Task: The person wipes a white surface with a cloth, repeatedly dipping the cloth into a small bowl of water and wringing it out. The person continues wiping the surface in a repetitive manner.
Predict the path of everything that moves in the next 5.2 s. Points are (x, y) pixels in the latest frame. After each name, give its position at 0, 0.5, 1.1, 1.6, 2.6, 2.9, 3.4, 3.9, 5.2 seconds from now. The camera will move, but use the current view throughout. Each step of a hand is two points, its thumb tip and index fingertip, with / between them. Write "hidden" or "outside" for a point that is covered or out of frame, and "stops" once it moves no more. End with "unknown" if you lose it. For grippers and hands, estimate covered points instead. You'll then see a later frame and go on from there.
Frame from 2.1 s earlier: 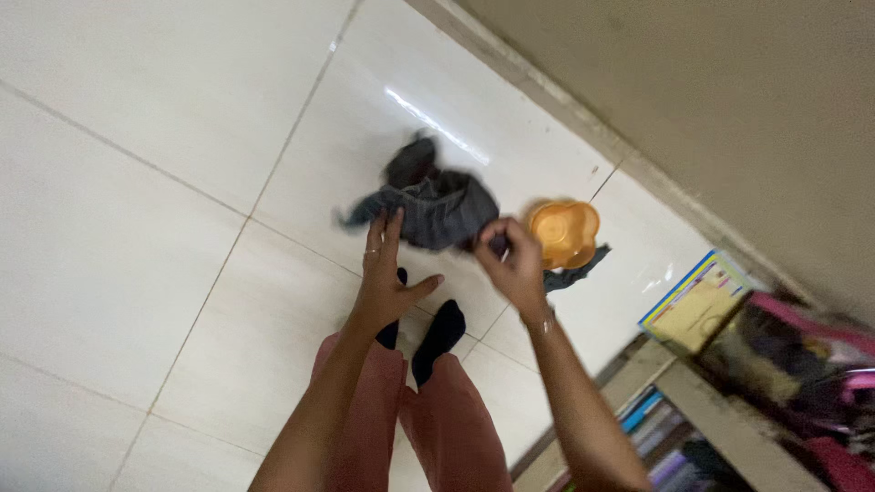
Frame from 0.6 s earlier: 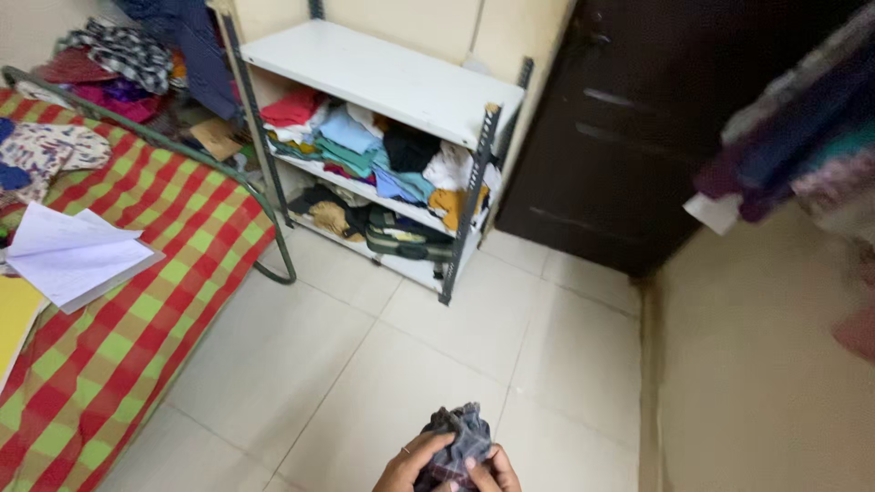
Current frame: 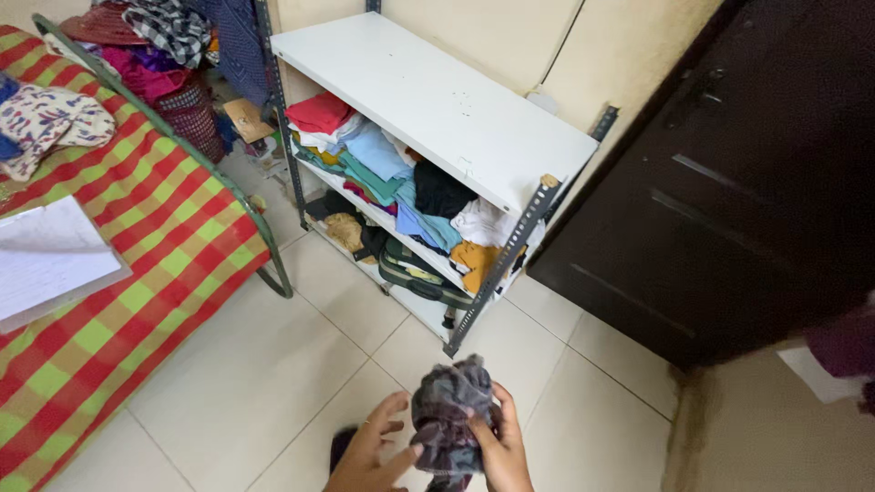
dark plaid cloth: (453, 414) (504, 216) (532, 142) (416, 114) (539, 169) (559, 157) (580, 141) (529, 79) (330, 12)
left hand: (418, 450)/(408, 394) (427, 232)/(424, 215) (450, 147)/(446, 135) (399, 94)/(393, 88) (454, 110)/(456, 101) (448, 99)/(446, 94) (436, 94)/(430, 81) (409, 61)/(402, 54) (280, 14)/(286, 28)
right hand: (467, 415)/(480, 382) (523, 212)/(533, 193) (533, 140)/(540, 130) (419, 124)/(414, 106) (528, 168)/(550, 168) (547, 150)/(567, 159) (576, 139)/(589, 140) (527, 80)/(537, 76) (320, 9)/(320, 2)

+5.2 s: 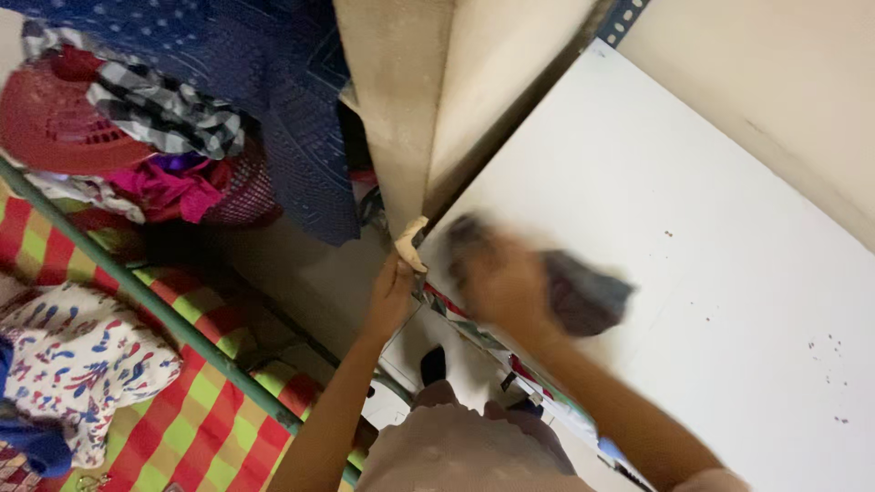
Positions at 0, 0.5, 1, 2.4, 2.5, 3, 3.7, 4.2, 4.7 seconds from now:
dark plaid cloth: (533, 277) (726, 311) (522, 287) (603, 158) (629, 172) (596, 175) (596, 213) (628, 158) (601, 144)
left hand: (404, 260)/(410, 242) (398, 246)/(390, 211) (439, 235)/(467, 217) (520, 204)/(522, 163) (520, 202)/(521, 161) (514, 172)/(504, 138) (515, 172)/(491, 143) (514, 189)/(488, 144) (525, 185)/(494, 140)
right hand: (501, 256)/(499, 229) (689, 286)/(709, 265) (458, 276)/(451, 251) (579, 105)/(599, 100) (610, 116)/(628, 108) (572, 120)/(593, 104) (568, 161)/(574, 158) (602, 109)/(624, 96) (575, 88)/(594, 73)

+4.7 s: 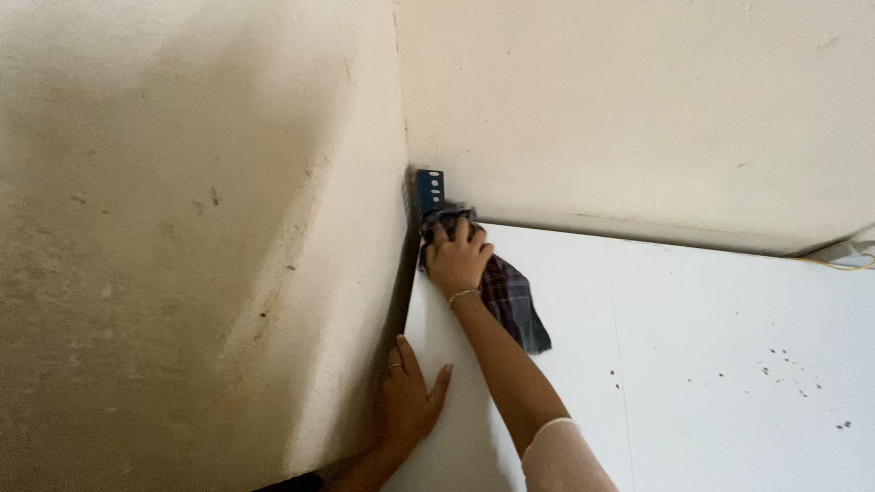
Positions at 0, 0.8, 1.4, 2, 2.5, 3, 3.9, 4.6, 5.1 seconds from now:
dark plaid cloth: (483, 271) (676, 316) (799, 388) (632, 373) (841, 349) outside outside outside outside
left hand: (445, 364)/(395, 336) (458, 378)/(424, 341) (516, 332)/(496, 299) (515, 300)/(497, 281) (532, 302)/(499, 280) (529, 308)/(498, 282) (578, 329)/(549, 299) outside outside
right hand: (431, 244)/(438, 222) (633, 283)/(645, 257) (765, 344)/(771, 326) (588, 352)/(589, 322) (788, 325)/(800, 296) (863, 350)/outside (811, 490)/(816, 469) outside outside

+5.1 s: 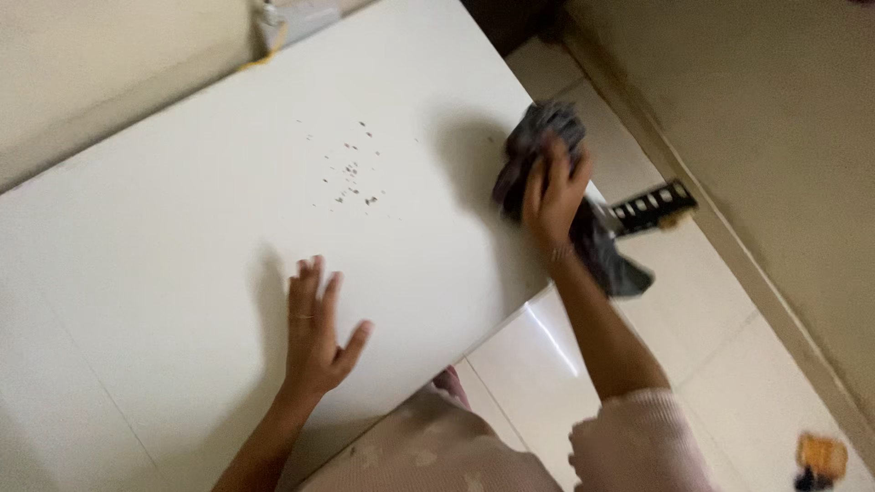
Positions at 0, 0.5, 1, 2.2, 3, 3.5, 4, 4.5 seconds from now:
dark plaid cloth: (554, 178) (378, 216) (553, 43) (410, 29) (530, 83) (419, 45) (464, 31) (560, 106)
left hand: (363, 319)/(327, 268) (294, 242)/(250, 212) (304, 226)/(252, 199) (284, 221)/(235, 198) (273, 221)/(218, 198) stops
right hand: (529, 157)/(535, 134) (322, 223)/(307, 191) (527, 18)/outside (368, 35)/(364, 9) (504, 32)/(520, 42) (373, 35)/(380, 11) outside (534, 80)/(548, 70)

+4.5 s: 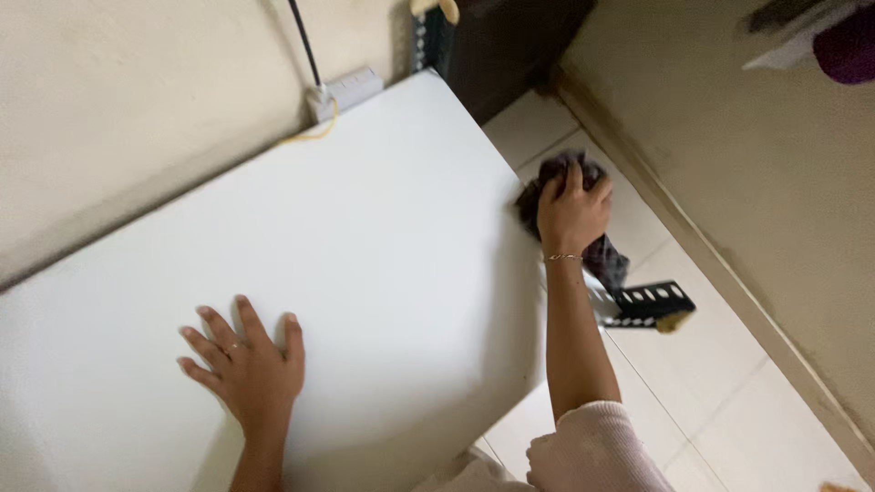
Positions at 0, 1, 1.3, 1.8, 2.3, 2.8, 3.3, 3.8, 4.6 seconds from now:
dark plaid cloth: (571, 205) (410, 370) (531, 207) (379, 321) (588, 195) (545, 319) (582, 281) (558, 273) (598, 247)
left hand: (292, 326)/(239, 305) (299, 329)/(245, 310) (302, 330)/(248, 313) (287, 329)/(261, 310) (262, 338)/(238, 313) (311, 331)/(266, 301) (308, 338)/(267, 305) (312, 342)/(273, 309) (315, 337)/(296, 316)
right hand: (545, 182)/(559, 171) (364, 419)/(352, 390) (479, 214)/(492, 191) (346, 359)/(337, 343) (559, 169)/(570, 157) (522, 324)/(528, 297) (555, 281)/(568, 255) (527, 276)/(540, 247) (571, 247)/(577, 229)

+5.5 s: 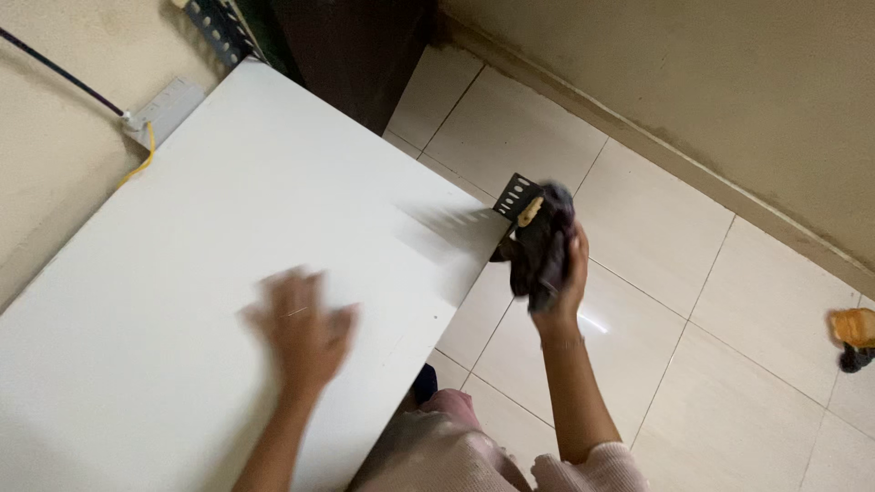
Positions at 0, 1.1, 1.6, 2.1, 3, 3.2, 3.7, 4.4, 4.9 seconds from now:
dark plaid cloth: (541, 246) (507, 270) (496, 242) (441, 334) (340, 366) (281, 364) (376, 201) (326, 162) (229, 179)
left hand: (353, 312)/(320, 277) (454, 248)/(460, 228) (455, 250)/(458, 232) (379, 252)/(388, 240) (169, 324)/(187, 304) (137, 354)/(150, 336) (90, 395)/(122, 357) (42, 411)/(48, 387) (130, 356)/(85, 344)
right hand: (574, 238)/(562, 216) (486, 280)/(508, 250) (473, 237)/(502, 214) (438, 342)/(430, 312) (325, 398)/(306, 384) (264, 394)/(243, 377) (351, 218)/(345, 197) (289, 161)/(283, 135) (208, 193)/(198, 168)

